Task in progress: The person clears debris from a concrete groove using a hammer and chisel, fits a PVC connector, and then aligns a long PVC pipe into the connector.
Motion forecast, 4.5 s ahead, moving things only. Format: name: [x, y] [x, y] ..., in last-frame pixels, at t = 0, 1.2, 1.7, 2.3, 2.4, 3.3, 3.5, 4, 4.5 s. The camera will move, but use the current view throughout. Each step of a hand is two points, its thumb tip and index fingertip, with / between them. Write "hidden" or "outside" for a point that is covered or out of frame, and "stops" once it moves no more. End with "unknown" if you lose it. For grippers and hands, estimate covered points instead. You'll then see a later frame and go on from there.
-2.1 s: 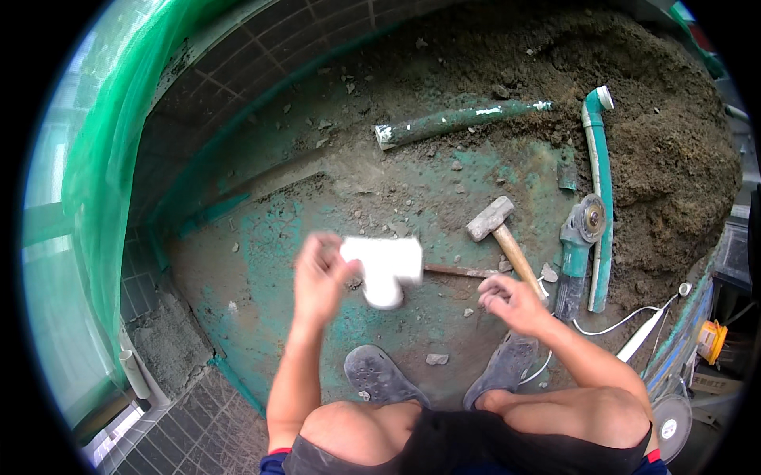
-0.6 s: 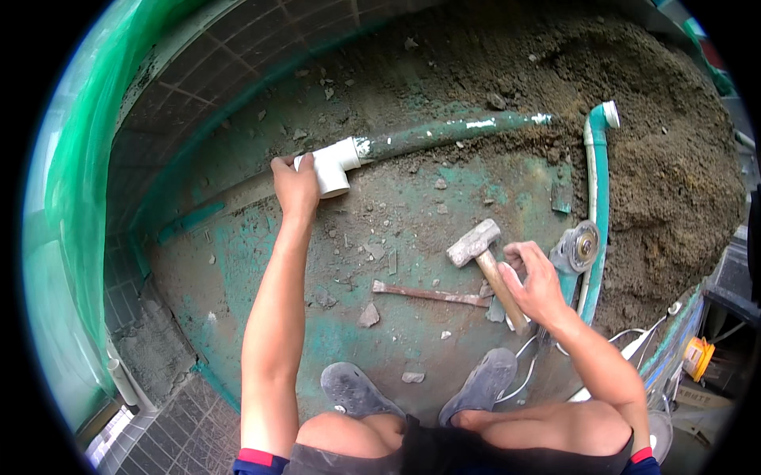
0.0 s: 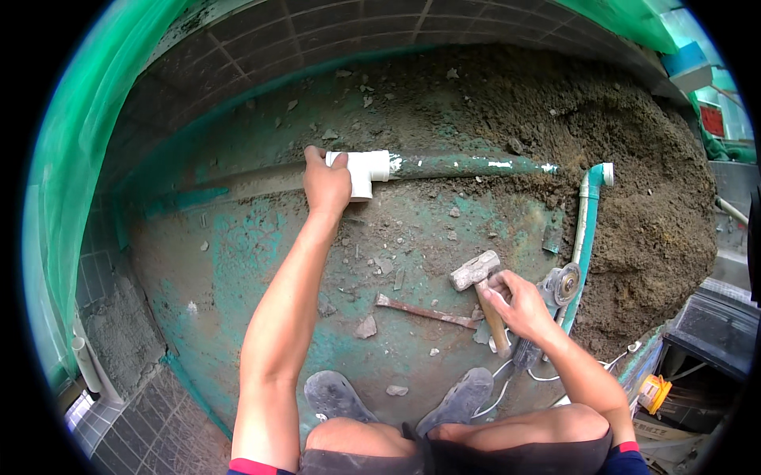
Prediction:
white PVC tee connector: [359, 170] [365, 170] [365, 170] [365, 170] [365, 170] [365, 170] [365, 170] [375, 168] [364, 169]
wooden-handled club hammer: [486, 297] [379, 272] [282, 230] [303, 224] [321, 231] [394, 240] [467, 291] [480, 302] [486, 316]
long white PVC pipe with elbow: [584, 391] [584, 391] [584, 391] [584, 391] [584, 391] [584, 391] [584, 391] [584, 391] [557, 413]
left hand: [342, 157]/[325, 157] [457, 411]/[455, 402] [451, 407]/[455, 395] [456, 409]/[468, 392] [454, 406]/[465, 387] [343, 307]/[343, 304] [327, 163]/[325, 163] [368, 151]/[363, 144] [371, 213]/[358, 188]
right hand: [487, 295]/[495, 288] [371, 289]/[390, 272] [266, 237]/[286, 227] [276, 247]/[292, 237] [301, 224]/[318, 218] [383, 266]/[396, 256] [462, 311]/[469, 302] [482, 331]/[493, 320] [530, 406]/[540, 409]

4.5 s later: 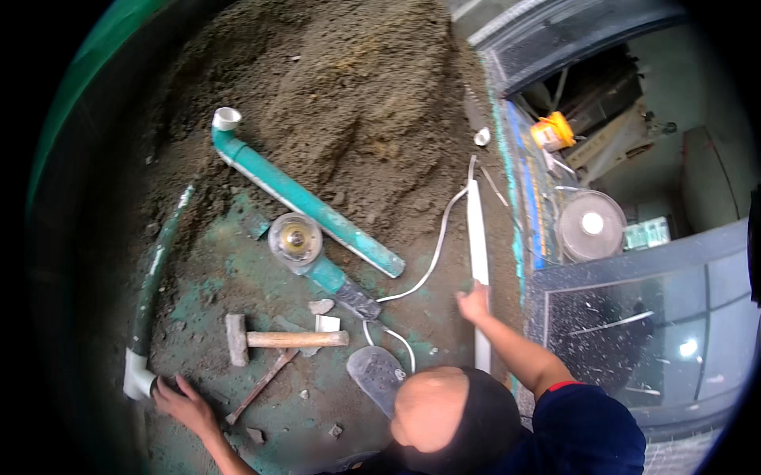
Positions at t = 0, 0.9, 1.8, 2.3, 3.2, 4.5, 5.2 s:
long white PVC pipe with elbow: [479, 273] [477, 200] outside outside outside outside [302, 473]
rusty steel chisel: [260, 387] [260, 387] [260, 387] [260, 387] [248, 393] [291, 366] [291, 366]
left hand: [176, 377]/[156, 375] [257, 402]/[235, 393] outside outside [378, 456]/[360, 472] outside [385, 445]/[368, 462]
right hand: [458, 292]/[470, 281] [496, 118]/[465, 88] [223, 437]/[229, 425] [238, 447]/[256, 431] [252, 388]/[241, 371] [231, 372]/[209, 359] [190, 358]/[183, 347]

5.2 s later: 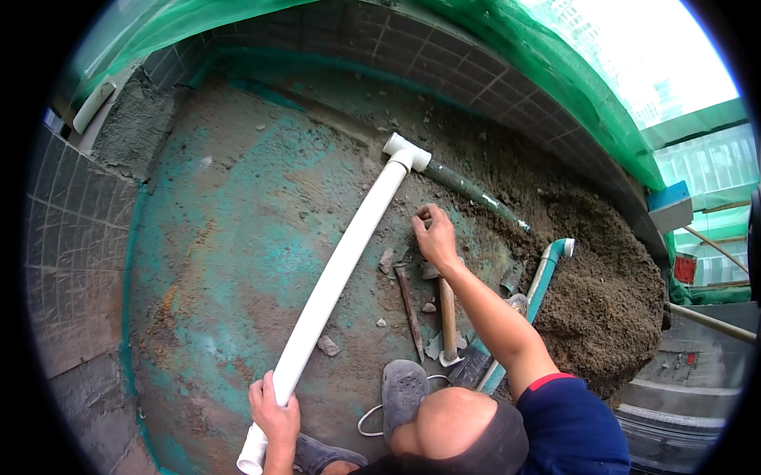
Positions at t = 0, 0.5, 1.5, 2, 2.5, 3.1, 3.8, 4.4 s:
long white PVC pipe with elbow: [321, 303] [336, 309] [326, 306] [329, 321] [328, 304] [322, 329] [306, 341] [299, 349]
left hand: [291, 398]/[271, 376] [312, 407]/[292, 383] [297, 395]/[278, 366] [305, 410]/[283, 375] [302, 387]/[282, 358] [298, 396]/[268, 381] [298, 389]/[268, 381] [305, 374]/[276, 368]
right hand: [415, 216]/[422, 211] [375, 194]/[399, 194] [379, 185]/[404, 188] [383, 183]/[404, 187] [382, 183]/[407, 188] [396, 171]/[411, 185] [366, 199]/[380, 172] [293, 322]/[287, 311]

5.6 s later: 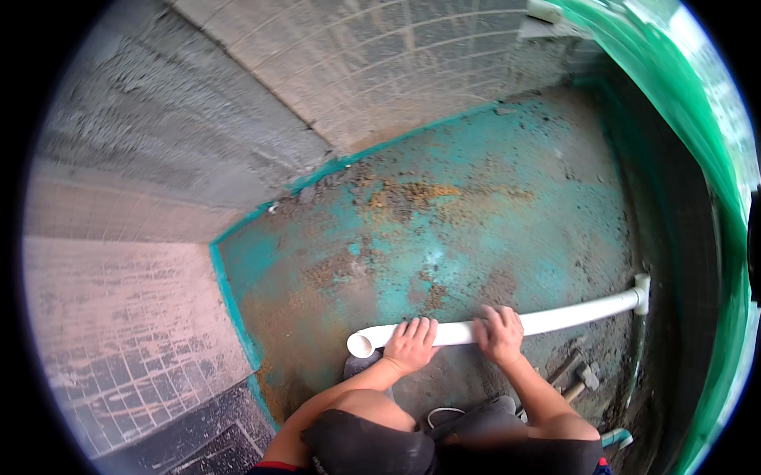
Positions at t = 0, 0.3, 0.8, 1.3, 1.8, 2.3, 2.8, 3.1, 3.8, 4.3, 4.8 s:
long white PVC pipe with elbow: [505, 327] [517, 325] [521, 322] [523, 319] [519, 317] [508, 339] [459, 239] [481, 201] [491, 295] [504, 327] [517, 333]
left hand: [438, 344]/[434, 320] [419, 345]/[423, 319] [419, 351]/[419, 322] [418, 348]/[423, 322] [406, 357]/[417, 329] [374, 382]/[373, 358] [336, 310]/[339, 280] [381, 248]/[389, 216] [392, 338]/[396, 306] [408, 359]/[414, 329] [409, 365]/[419, 334]
right hand: [481, 320]/[485, 309] [462, 324]/[471, 324] [461, 323]/[471, 328] [461, 329]/[472, 332] [459, 341]/[464, 336] [489, 342]/[496, 338] [539, 353]/[550, 350] [541, 379]/[550, 380] [546, 358]/[551, 360] [560, 330]/[570, 331] [574, 311]/[602, 316]

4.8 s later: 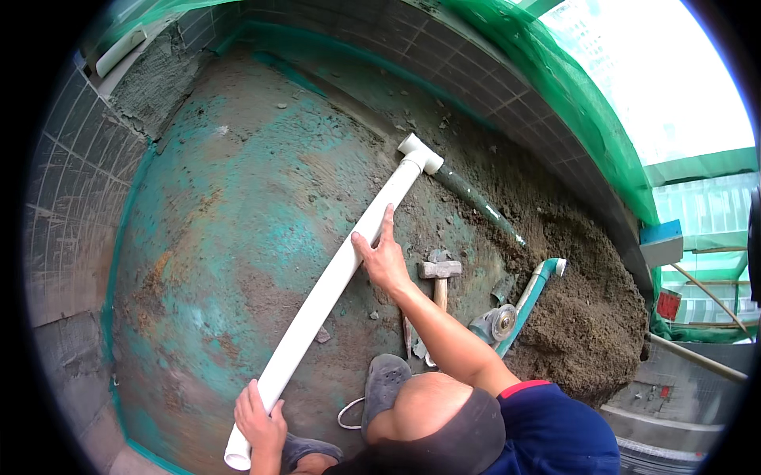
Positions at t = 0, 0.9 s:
left hand: [279, 406]/[252, 381] [285, 424]/[257, 391]
right hand: [354, 237]/[397, 210] [363, 224]/[403, 195]

